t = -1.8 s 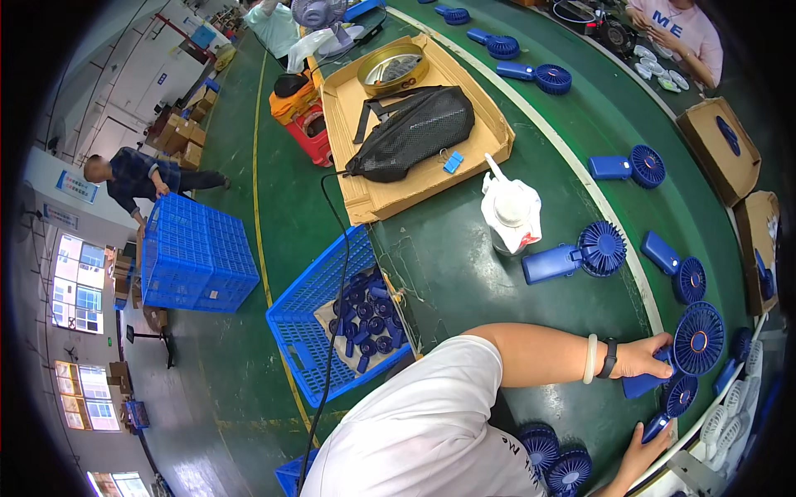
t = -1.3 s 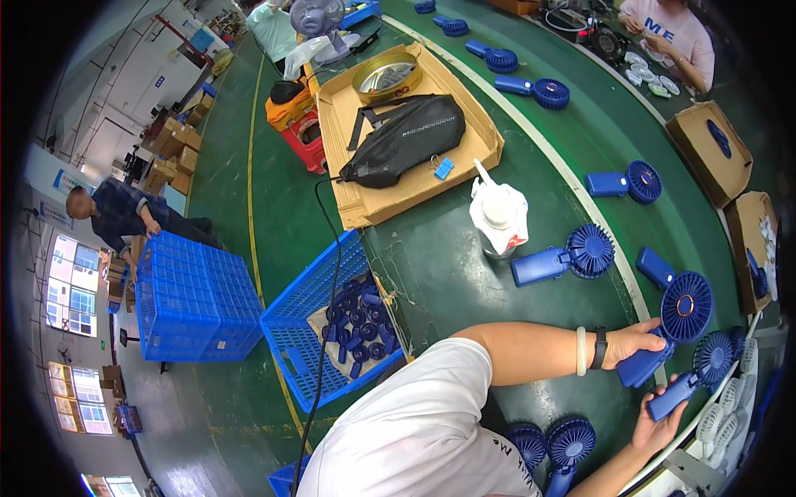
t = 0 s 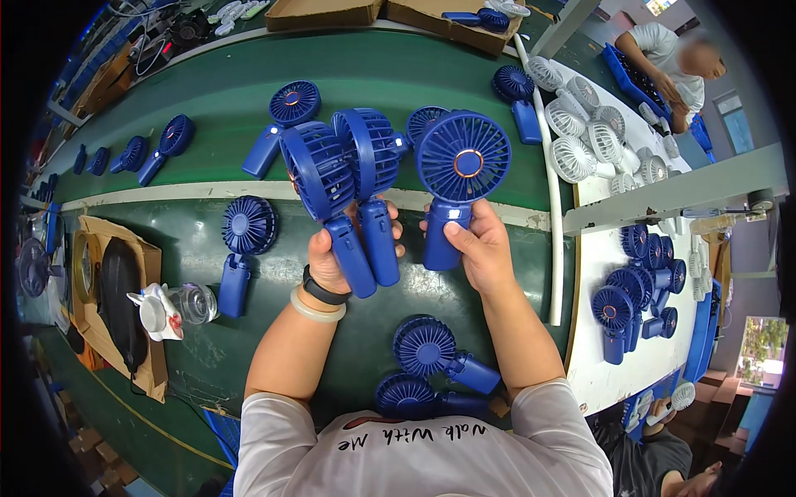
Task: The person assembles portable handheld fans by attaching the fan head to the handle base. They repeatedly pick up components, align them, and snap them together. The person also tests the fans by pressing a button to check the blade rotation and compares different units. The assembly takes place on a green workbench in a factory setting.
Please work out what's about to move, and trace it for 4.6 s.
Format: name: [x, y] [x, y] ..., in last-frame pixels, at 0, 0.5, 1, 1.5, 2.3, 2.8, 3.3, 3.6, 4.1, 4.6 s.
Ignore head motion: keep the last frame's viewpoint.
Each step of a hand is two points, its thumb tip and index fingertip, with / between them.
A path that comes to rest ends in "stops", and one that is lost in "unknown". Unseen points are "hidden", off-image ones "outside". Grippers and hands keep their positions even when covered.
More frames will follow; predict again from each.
pair of blue handheld fans: [350, 193] [355, 205] [358, 205] [377, 215] [538, 231] [682, 336] [671, 269] [660, 299] stops
blue handheld fan: [456, 184] [457, 183] [459, 180] [404, 166] [581, 253] [692, 344] [685, 264] [679, 282] [679, 291] [679, 291]
blue handheld fan: [423, 128] [423, 128] [423, 128] [423, 128] [396, 145] [375, 159] [389, 175] [391, 174] [399, 208] [407, 209]
blue handheld fan: [284, 122] [284, 122] [284, 122] [284, 122] [284, 122] [284, 122] [284, 122] [284, 122] [284, 122] [460, 125]
left hand: [313, 236]/[377, 191] [342, 244]/[389, 196] [351, 249]/[387, 181] [381, 265]/[400, 205] [456, 169]/[455, 154] [383, 227]/[423, 221] [373, 279]/[411, 248] [373, 263]/[403, 228] [396, 246]/[394, 214] [386, 239]/[382, 207]
right hand: [447, 223]/[446, 191] [441, 223]/[443, 190] [439, 218]/[444, 187] [379, 286]/[416, 194] [599, 307]/[537, 248] [689, 349]/[682, 331] [681, 288]/[674, 288] [675, 281]/[679, 270] [497, 217]/[495, 200] [411, 180]/[407, 160]

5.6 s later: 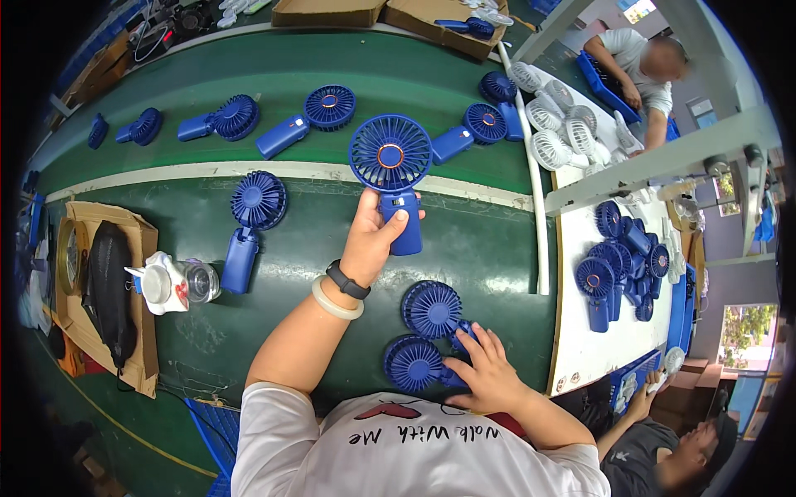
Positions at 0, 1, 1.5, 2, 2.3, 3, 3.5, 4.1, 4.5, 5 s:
blue handheld fan: [394, 178] [359, 215] [348, 221] [337, 228] [340, 229] [349, 231] [348, 232] [342, 231] [334, 229] [333, 228]
blue handheld fan: [313, 117] [313, 117] [313, 117] [313, 117] [313, 117] [313, 117] [313, 117] [313, 117] [313, 117] [423, 102]
blue handheld fan: [444, 319] [493, 252] stops
blue handheld fan: [428, 367] [464, 300] [451, 233] [434, 209] [426, 221] [426, 222] [428, 223] [431, 211] [475, 15] hidden
left hand: [407, 211]/[399, 179] [376, 248]/[366, 219] [392, 272]/[374, 247] [385, 285]/[377, 261] [384, 289]/[380, 248] [392, 296]/[387, 241] [391, 295]/[386, 241] [384, 295]/[379, 244] [378, 286]/[369, 246] [376, 285]/[367, 248]
right hand: [451, 396]/[450, 363] [489, 318]/[487, 300] [483, 272]/[440, 252] [458, 233]/[424, 222] [423, 251]/[419, 231] [422, 253]/[417, 230] [422, 252]/[418, 233] [428, 252]/[418, 223] [471, 44]/[475, 35] [392, 147]/[405, 123]

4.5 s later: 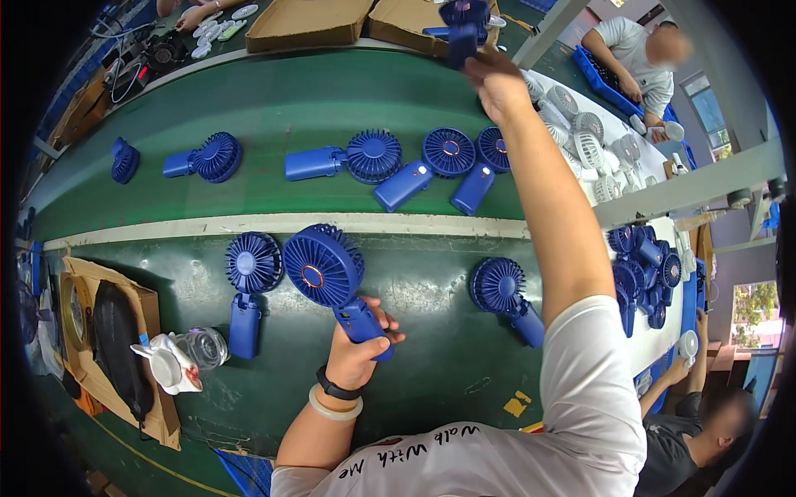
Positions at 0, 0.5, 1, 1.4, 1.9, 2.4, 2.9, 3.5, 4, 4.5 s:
blue handheld fan: [336, 286] [334, 286] [338, 283] [330, 284] [330, 285] [335, 289] [336, 289] [319, 296] [305, 304] [274, 306]
blue handheld fan: [432, 164] [417, 141] [412, 262] [409, 283] [423, 279] [426, 276] [425, 276] [344, 302] [333, 324] [307, 322]
blue handheld fan: [352, 158] [352, 158] [352, 158] [352, 158] [352, 158] [352, 158] [352, 158] [429, 161] [392, 266] [390, 282]
left hand: [388, 342]/[374, 299] [386, 341]/[373, 301] [386, 336]/[373, 296] [383, 335]/[369, 296] [382, 340]/[368, 292] [389, 349]/[373, 288] [389, 349]/[371, 287] [347, 360]/[356, 291] [337, 372]/[350, 288] [308, 374]/[322, 279]
right hand: [463, 59]/[466, 46] [387, 183]/[399, 154] [450, 312]/[414, 227] [417, 295]/[412, 268] [412, 299]/[411, 259] [412, 300]/[414, 256] [407, 303]/[408, 262] [388, 171]/[372, 144] [430, 302]/[393, 277] [415, 299]/[407, 282]

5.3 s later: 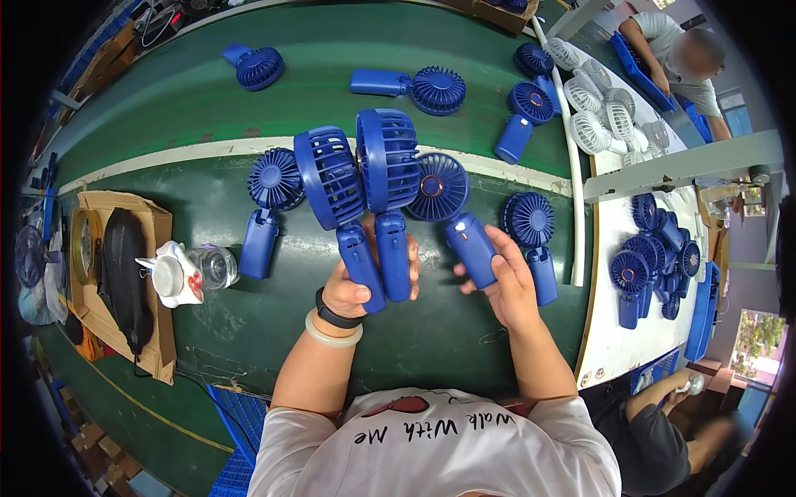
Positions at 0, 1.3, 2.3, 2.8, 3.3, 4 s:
blue handheld fan: [342, 216] [356, 201] [381, 205] [378, 209] [383, 225] [433, 193]
blue handheld fan: [389, 201] [402, 187] [423, 193] [419, 197] [425, 203] [474, 206]
blue handheld fan: [450, 211] [480, 168] [472, 180] [471, 181] [463, 175] [510, 220]
left hand: [363, 296]/[386, 207] [366, 293]/[382, 208] [395, 291]/[400, 227] [395, 294]/[400, 231] [408, 300]/[407, 234] [419, 278]/[404, 212]
right hand: [493, 253]/[485, 230] [498, 206]/[458, 188] [451, 222]/[451, 195] [450, 218]/[453, 191] [442, 223]/[441, 189] [510, 240]/[434, 209]

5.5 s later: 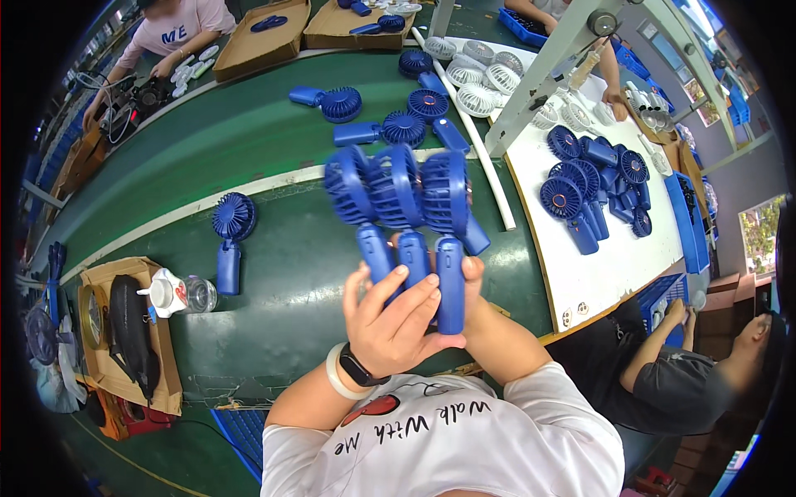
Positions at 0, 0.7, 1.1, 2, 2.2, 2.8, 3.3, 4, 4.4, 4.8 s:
blue handheld fan: [363, 221] [622, 235] [618, 217] [606, 203] stops
blue handheld fan: [403, 224] [629, 236] [634, 226] [621, 214] stops
blue handheld fan: [446, 229] [633, 240] [638, 246] [628, 232] stops
blue handheld fan: [387, 129] [388, 153] [382, 143] [340, 197] [350, 197] [343, 222] [361, 230] [362, 212] [354, 208] [351, 208]
blue handheld fan: [330, 102] [330, 102] [330, 102] [330, 102] [330, 102] [330, 102] [361, 87] [327, 104] [330, 147] [333, 157]
left hand: [461, 343]/[440, 299] [358, 154]/[364, 129] [349, 146]/[351, 127] [292, 215]/[339, 211] [301, 215]/[344, 206] [337, 223]/[332, 210] [334, 225]/[327, 206] [337, 220]/[332, 203] [331, 219]/[327, 200] [330, 218]/[326, 199]
right hand: [468, 265]/[391, 248] [621, 237]/[617, 242] [626, 246]/[624, 246] [376, 315]/[353, 286] [326, 207]/[323, 187] [353, 129]/[352, 118] [370, 92]/[377, 75] [351, 98]/[377, 72] [391, 173]/[399, 150] [366, 213]/[383, 172]

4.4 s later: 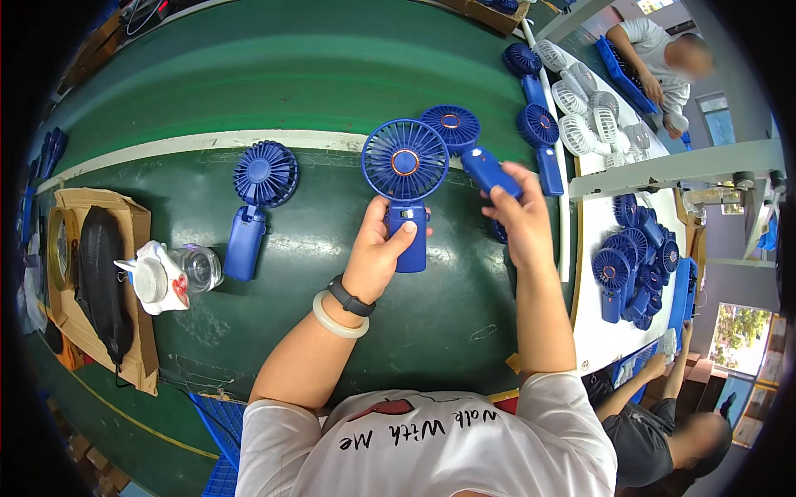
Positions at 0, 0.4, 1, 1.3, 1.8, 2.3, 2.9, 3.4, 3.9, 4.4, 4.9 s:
blue handheld fan: [541, 142] [541, 142] [541, 142] [541, 142] [541, 142] [541, 142] [541, 142] [541, 142] [539, 135] [480, 173] [487, 175]
blue handheld fan: [405, 186] [405, 184] [380, 184] [377, 190] [378, 194] [386, 199] [391, 200] [378, 193] stops
blue handheld fan: [466, 147] [461, 159] [477, 160] [484, 161] [479, 173] [477, 174] [475, 176] [444, 180] [454, 186] [451, 181] [453, 176]
left hand: [415, 222]/[409, 190] [413, 219]/[407, 189] [423, 247]/[410, 212] [422, 253]/[415, 231] [421, 257]/[409, 199] [429, 265]/[412, 199] [429, 266]/[414, 197] [395, 258]/[404, 199] [400, 268]/[420, 200] [414, 265]/[419, 202] [411, 266]/[415, 204]
right hand: [493, 189]/[505, 163] [442, 217]/[477, 178] [504, 208]/[462, 192] [490, 195]/[454, 187] [451, 215]/[447, 189] [449, 216]/[445, 189] [448, 214]/[445, 185] [478, 189]/[484, 166] [541, 143]/[530, 149] [507, 196]/[460, 179] [512, 197]/[465, 184]

